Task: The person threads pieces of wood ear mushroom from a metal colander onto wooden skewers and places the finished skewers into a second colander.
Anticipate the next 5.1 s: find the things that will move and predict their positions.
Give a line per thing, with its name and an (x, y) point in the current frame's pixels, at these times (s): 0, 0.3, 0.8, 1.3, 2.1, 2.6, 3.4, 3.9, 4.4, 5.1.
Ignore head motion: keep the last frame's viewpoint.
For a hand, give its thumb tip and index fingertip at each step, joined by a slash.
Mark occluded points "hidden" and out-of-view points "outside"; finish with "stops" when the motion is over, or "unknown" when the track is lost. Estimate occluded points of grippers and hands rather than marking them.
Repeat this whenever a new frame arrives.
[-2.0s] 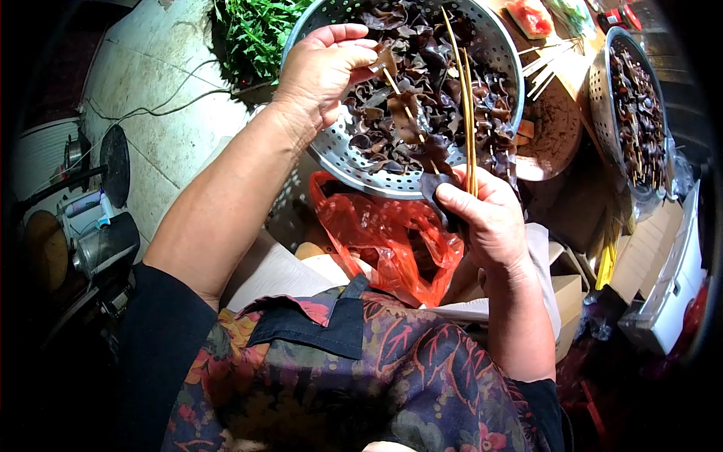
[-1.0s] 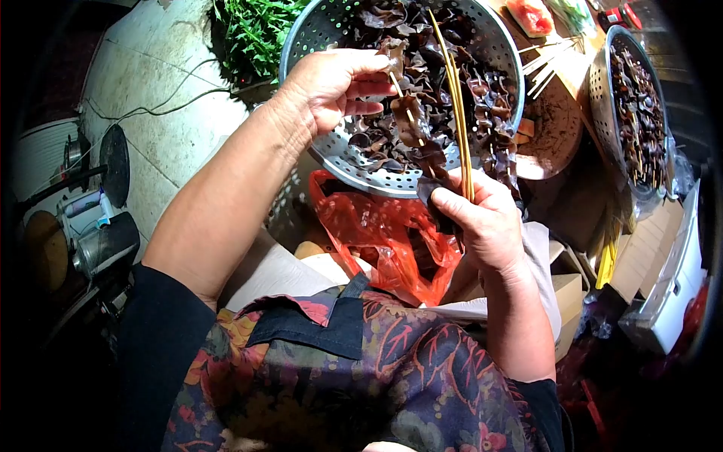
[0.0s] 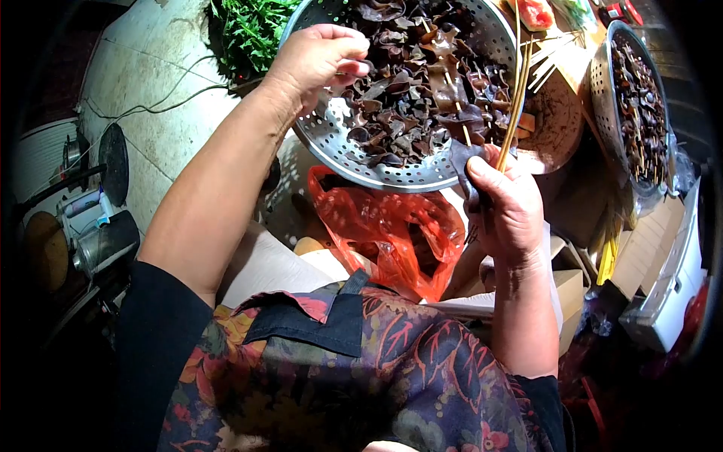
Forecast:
wooden skewer threaded with wood ear mushrooms: (460, 113) (455, 115) (455, 116) (456, 120) (437, 124) (428, 129) (428, 132) (425, 133) (428, 130) (410, 184)
bunch of bare wooden skewers: (517, 96) (512, 96) (510, 98) (510, 103) (492, 102) (480, 106) (478, 107) (477, 108) (476, 107) (505, 97)
large brown wood ear mushroom piece: hidden hidden hidden (377, 115) (387, 48) (386, 42) (402, 42) (386, 41) (400, 50) (464, 120)
left hand: (369, 41)/(367, 44) (361, 109)/(359, 94) (358, 71)/(355, 62) (368, 107)/(364, 105) (374, 45)/(374, 44) (374, 44)/(375, 38) (379, 49)/(382, 48) (370, 41)/(375, 37) (386, 49)/(394, 48) (446, 135)/(453, 109)
right hand: (475, 159)/(468, 155) (467, 164)/(463, 160) (469, 167)/(462, 160) (470, 170)/(466, 164) (463, 177)/(454, 171) (456, 182)/(445, 173) unknown

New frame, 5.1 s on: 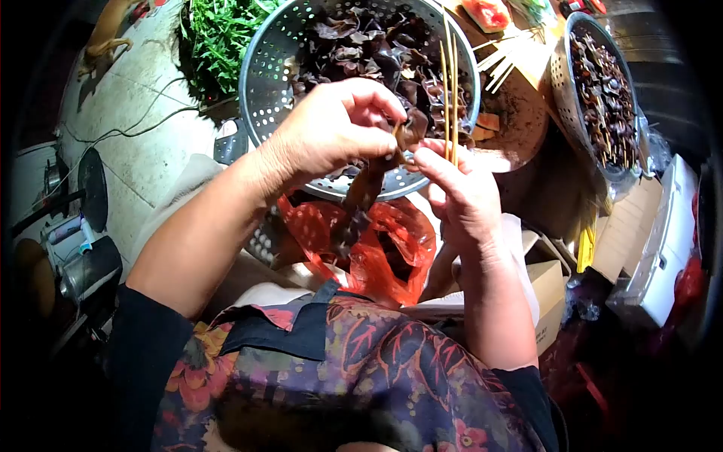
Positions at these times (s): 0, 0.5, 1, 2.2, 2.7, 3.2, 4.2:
wooden skewer threaded with wood ear mushrooms: (364, 194) (367, 226) (360, 216) (373, 133) (368, 142) (372, 139) (379, 142)
bunch of bare wooden skewers: (451, 102) (472, 113) (474, 110) (424, 111) (415, 113) (420, 109) (422, 111)
small brown wood ear mushroom piece: hidden hidden hidden (297, 60) (325, 85) (322, 69) (338, 69)
left hand: (394, 145)/(400, 119) (393, 167)/(398, 155) (387, 144)/(400, 124) (295, 45)/(305, 49) (330, 68)/(339, 69) (318, 50)/(332, 53) (337, 70)/(336, 68)
right hand: (424, 154)/(420, 152) (425, 148)/(421, 147) (437, 136)/(431, 139) (390, 185)/(391, 183) (394, 193)/(398, 192) stops

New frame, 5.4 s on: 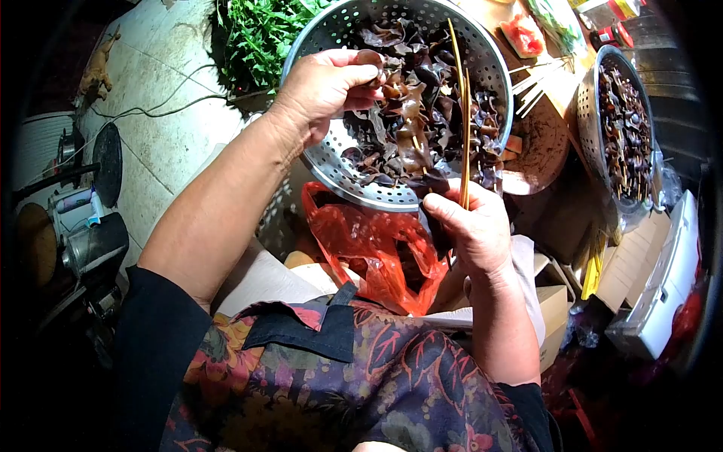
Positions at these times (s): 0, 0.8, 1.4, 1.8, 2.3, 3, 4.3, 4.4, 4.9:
wooden skewer threaded with wood ear mushrooms: (418, 153) (415, 156) (418, 156) (411, 156) (408, 158) (411, 160) (423, 158) (425, 154) (411, 139)
small brown wood ear mushroom piece: (369, 62) (381, 66) (394, 80) (381, 71) (382, 82) (389, 86) hidden hidden hidden
left hand: (373, 68)/(381, 67) (377, 63)/(387, 67) (388, 82)/(395, 80) (376, 67)/(386, 69) (372, 81)/(387, 85) (386, 82)/(389, 71) (416, 117)/(422, 109) (422, 119)/(425, 113) (395, 92)/(394, 90)
right hand: (431, 199)/(434, 204) (429, 201)/(432, 206) (429, 200)/(433, 203) (425, 201)/(426, 199) (420, 204)/(420, 199) (420, 201)/(424, 202) (427, 191)/(424, 190) (427, 188)/(427, 189) (424, 195)/(423, 199)

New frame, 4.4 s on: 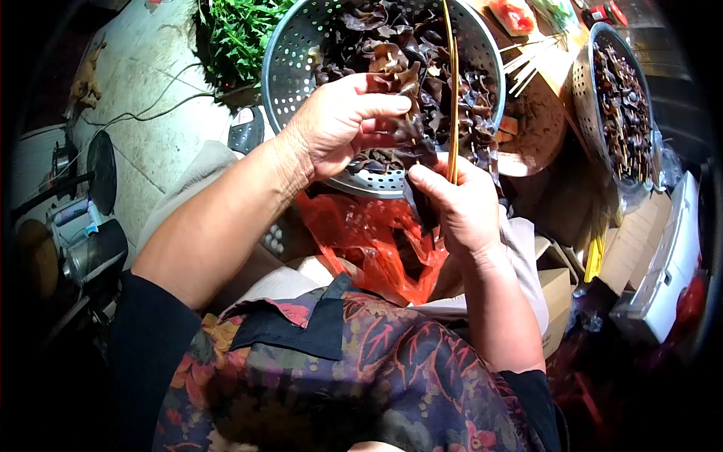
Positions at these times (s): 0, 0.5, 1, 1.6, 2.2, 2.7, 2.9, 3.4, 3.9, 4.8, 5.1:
wooden skewer threaded with wood ear mushrooms: (411, 136) (395, 120) (402, 124) (431, 113) (477, 134) (474, 102) stops
bunch of bare wooden skewers: (454, 104) (447, 117) (455, 117) (487, 112) (510, 128) (540, 129) (509, 114) (497, 124) (473, 103) (425, 73) (413, 73)
single bare wooden skewer: hidden hidden hidden hidden hidden hidden hidden hidden (423, 92) (380, 71) (364, 74)
dark wood ear mushroom piece: hidden hidden hidden hidden hidden hidden hidden (373, 136) (377, 75) (320, 24) (300, 22)
left hand: (406, 99)/(410, 93) (377, 73)/(377, 71) (388, 89)/(385, 89) (386, 74)/(386, 79) (390, 69)/(387, 64) (361, 89)/(359, 76) (394, 125)/(387, 77) (372, 145)/(381, 129) (375, 84)/(388, 82) (301, 25)/(313, 12) (296, 20)/(296, 7)
right hand: (416, 172)/(416, 173) (413, 179)/(412, 184) (415, 182)/(416, 186) (447, 164)/(444, 170) (492, 169)/(491, 182) (522, 169)/(518, 171) (497, 170)/(495, 172) (493, 177)/(488, 180) (461, 163)/(440, 177) (428, 138)/(415, 155) (418, 136)/(406, 155)

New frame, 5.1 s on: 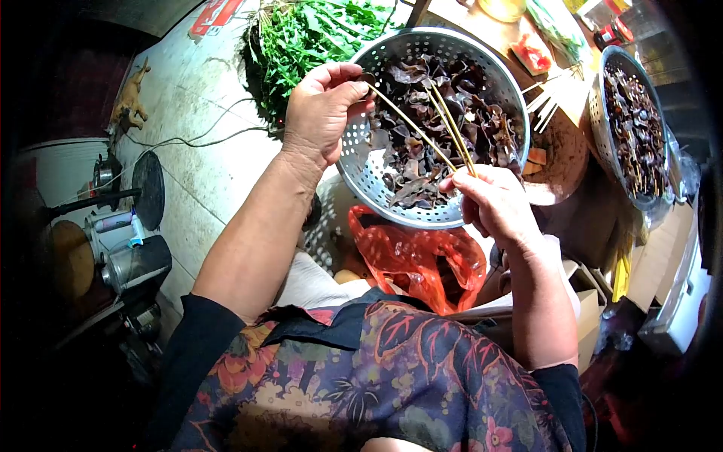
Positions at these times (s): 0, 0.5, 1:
bunch of bare wooden skewers: (454, 130) (456, 147) (470, 156)
single bare wooden skewer: (418, 131) (428, 152) (437, 157)
dark wood ear mushroom piece: (365, 85) (382, 108) (393, 105)
left hand: (363, 84)/(360, 71) (378, 109)/(384, 96) (383, 96)/(387, 89)
right hand: (460, 180)/(451, 195) (462, 195)/(457, 209) (471, 204)/(462, 216)

